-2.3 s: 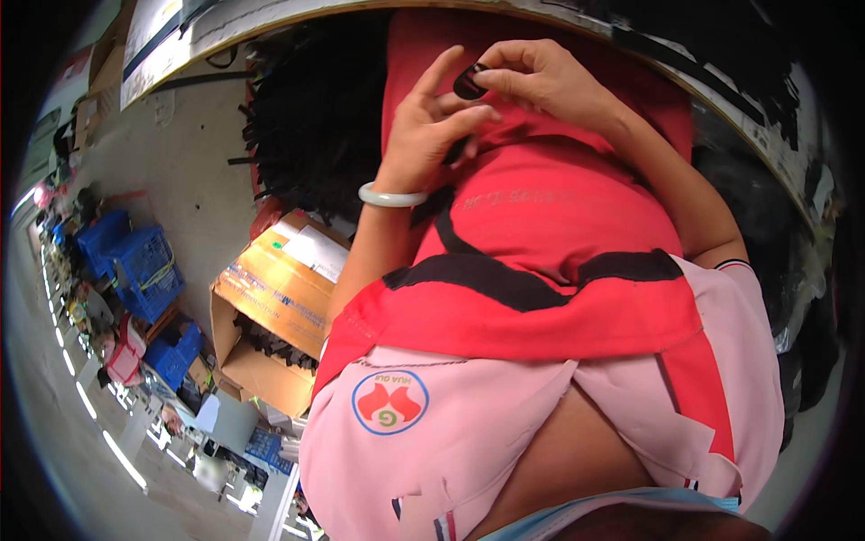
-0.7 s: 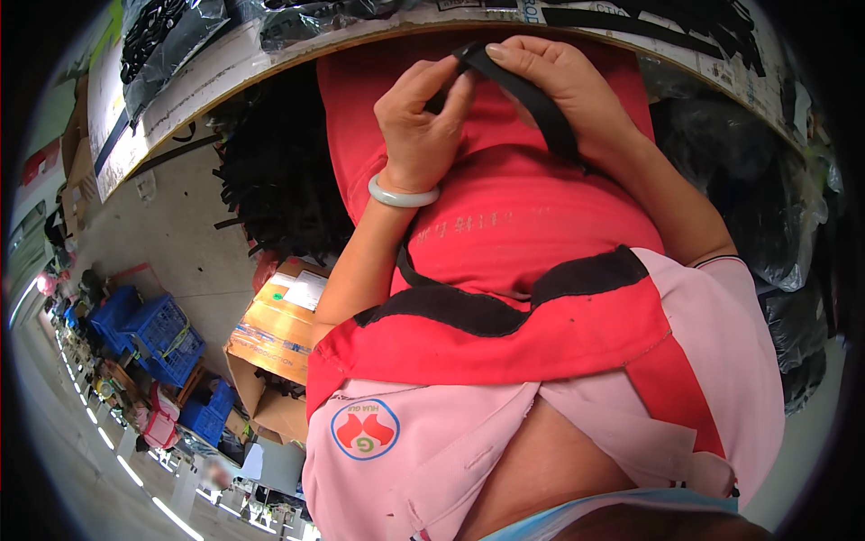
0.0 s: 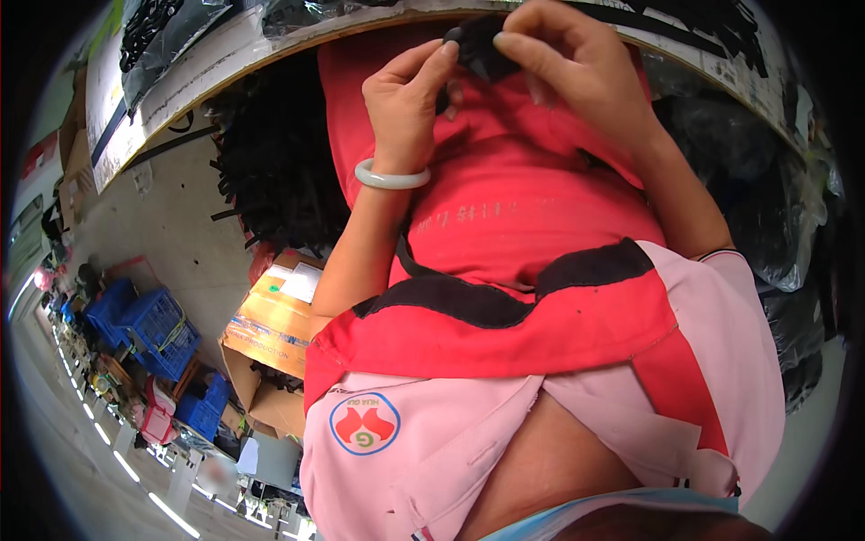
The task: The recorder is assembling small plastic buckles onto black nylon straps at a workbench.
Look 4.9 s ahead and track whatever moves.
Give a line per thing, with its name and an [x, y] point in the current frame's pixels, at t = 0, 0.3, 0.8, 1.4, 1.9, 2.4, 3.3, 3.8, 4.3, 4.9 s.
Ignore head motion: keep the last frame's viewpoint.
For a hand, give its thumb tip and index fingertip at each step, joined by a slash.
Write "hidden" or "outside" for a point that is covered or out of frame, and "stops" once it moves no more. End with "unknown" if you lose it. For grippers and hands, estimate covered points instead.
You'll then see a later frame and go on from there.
black plastic buckle: [453, 41] [475, 52] [328, 150] hidden hidden hidden hidden hidden hidden hidden
black nylon strap: [481, 46] [493, 78] [363, 141] hidden hidden hidden hidden hidden hidden hidden
black plastic buckle: hidden hidden hidden [437, 96] [420, 85] [467, 63] [475, 68] [449, 55] [464, 79] hidden
black nylon strap: [642, 24] [642, 24] [642, 24] [642, 24] [649, 23] [539, 103] [529, 92] [473, 73] [471, 101] hidden
left hand: [455, 50]/[460, 45] [469, 65]/[468, 50] [303, 146]/[312, 127] [442, 113]/[431, 69] [419, 82]/[424, 75] [472, 83]/[469, 70] [477, 82]/[471, 73] [447, 57]/[456, 55] [456, 77]/[464, 71] [241, 193]/[237, 180]
right hand: [505, 56]/[509, 58] [491, 61]/[502, 73] [471, 34]/[472, 47] [441, 94]/[448, 104] [583, 25]/[588, 4] [503, 74]/[506, 90] [487, 50]/[471, 69] [490, 77]/[501, 88] [480, 75]/[485, 92] outside

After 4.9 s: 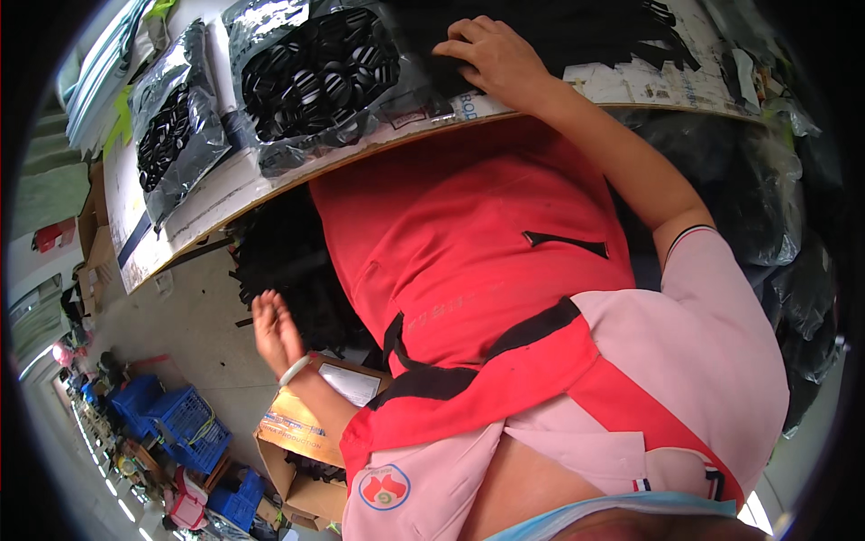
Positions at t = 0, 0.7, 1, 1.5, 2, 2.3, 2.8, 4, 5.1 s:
black plastic buckle: hidden [381, 192] [390, 195] [391, 187] [397, 188] [398, 186] [410, 216] hidden hidden
black nylon strap: hidden [454, 203] [453, 209] [459, 208] [450, 211] [422, 201] [407, 202] hidden hidden
handful of black plastic buckles: hidden hidden hidden hidden hidden hidden hidden [317, 76] [396, 222]
left hand: [263, 307]/[258, 295] [396, 194]/[394, 191] [404, 202]/[394, 187] [400, 206]/[391, 199] [391, 193]/[407, 186] [393, 192]/[393, 183] [396, 230]/[398, 219] [323, 82]/[320, 65] [373, 189]/[406, 182]
right hand: [464, 64]/[444, 47] [422, 187]/[428, 188] [417, 194]/[428, 197] [409, 185]/[405, 176] [409, 192]/[407, 186] [424, 201]/[445, 204] [405, 176]/[417, 188] [429, 204]/[426, 204] [423, 177]/[424, 182]

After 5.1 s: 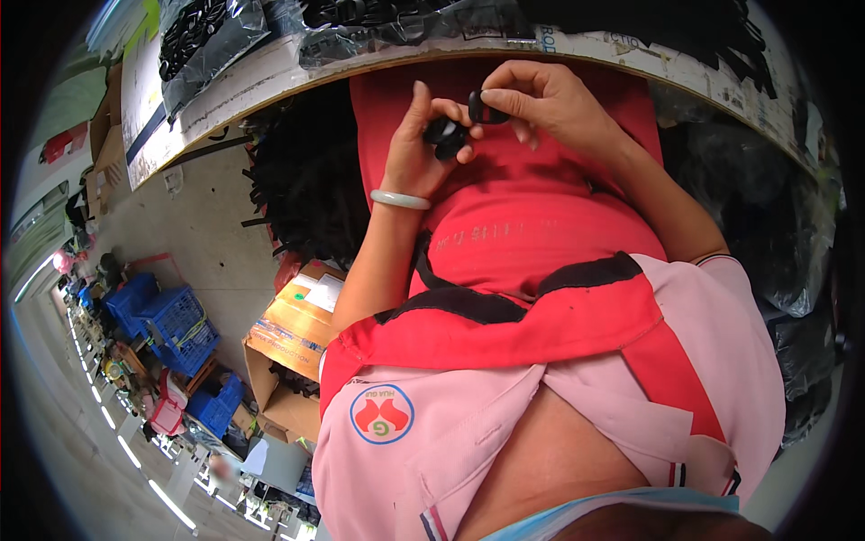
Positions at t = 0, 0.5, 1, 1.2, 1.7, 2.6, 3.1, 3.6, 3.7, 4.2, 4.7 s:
handful of black plastic buckles: [445, 137] [484, 144] [475, 138] [468, 139] [454, 95] [457, 120] [463, 110] [425, 157] [349, 203] [388, 180] [427, 158]
black plastic buckle: [482, 107] [498, 104] [494, 95] [485, 100] [480, 59] [471, 81] [477, 72] [455, 125] [367, 177] hidden hidden
black nylon strap: hidden hidden hidden hidden [568, 107] [552, 135] [497, 93] [458, 100] [413, 137] hidden hidden
black plastic buckle: hidden hidden hidden hidden hidden hidden hidden hidden hidden [413, 154] [442, 126]
left hand: [428, 96]/[465, 97] [499, 114]/[503, 116] [479, 97]/[491, 114] [471, 93]/[487, 112] [482, 69]/[486, 72] [463, 75]/[480, 71] [473, 80]/[473, 74] [441, 125]/[446, 121] [351, 171]/[356, 161] [402, 126]/[410, 120] [440, 127]/[447, 115]
right hand: [490, 95]/[486, 102] [517, 82]/[514, 79] outside unknown

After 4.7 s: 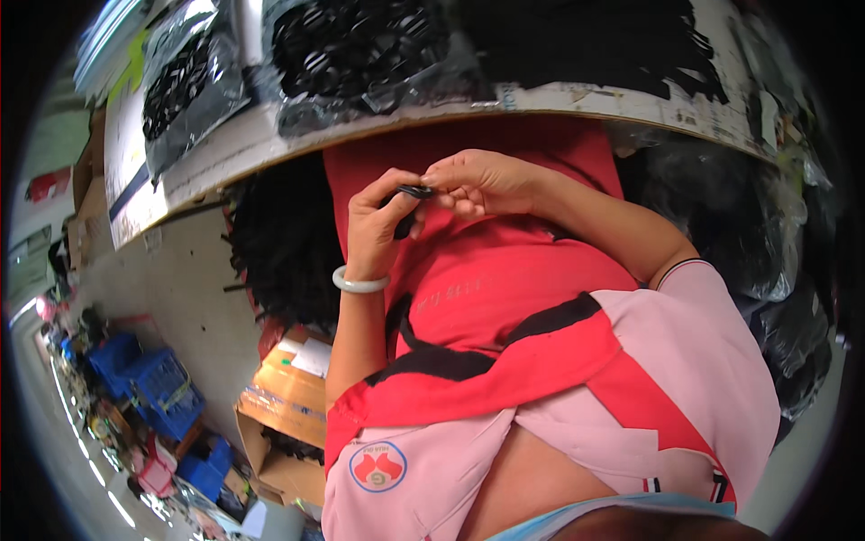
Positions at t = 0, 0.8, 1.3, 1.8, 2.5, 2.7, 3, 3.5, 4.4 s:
handful of black plastic buckles: [404, 223] [414, 195] [399, 178] [427, 198] [432, 186] [429, 187] [426, 192] [372, 241] [383, 220]
black plastic buckle: [416, 191] [423, 144] [423, 137] [434, 146] [442, 147] [438, 145] [439, 149] [382, 196] hidden
black nylon strap: hidden [447, 61] [484, 174] [492, 172] [457, 166] [452, 163] [448, 162] [379, 176] hidden
left hand: [415, 192]/[420, 179] [418, 154]/[429, 153] [425, 154]/[416, 142] [428, 161]/[432, 157] [432, 149]/[438, 143] [430, 150]/[432, 142] [432, 159]/[431, 146] [372, 208]/[381, 197] [360, 180]/[381, 182]
right hand: [429, 179]/[430, 193] [472, 82]/[468, 79] [446, 143]/[449, 163] [444, 138]/[438, 143] [456, 156]/[457, 137] [453, 152]/[453, 134] [452, 138]/[449, 139] [397, 146]/[398, 154] unknown

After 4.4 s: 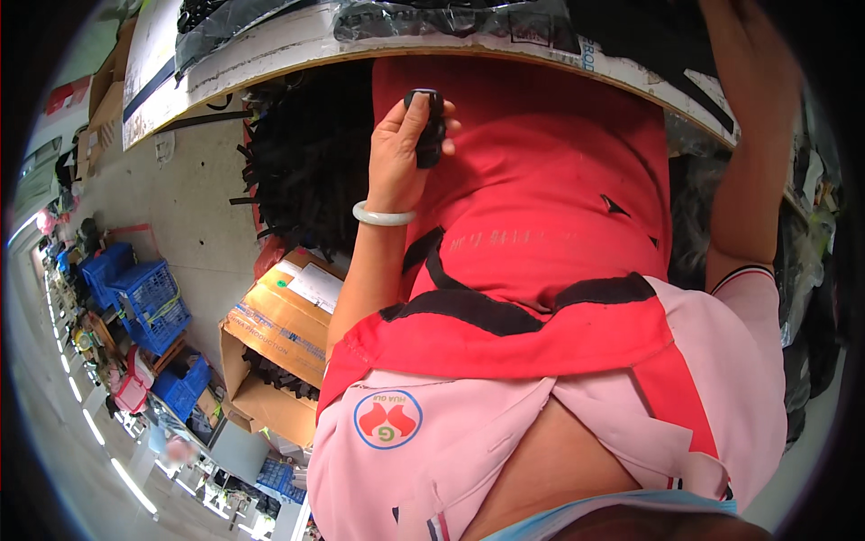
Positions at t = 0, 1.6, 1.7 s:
handful of black plastic buckles: [428, 146] [451, 153] [450, 152]
black plastic buckle: [424, 104] [460, 107] [460, 106]
black nylon strap: [692, 89] [498, 123] [493, 121]
left hand: [413, 99]/[434, 107] [450, 103]/[472, 108] [449, 102]/[470, 105]

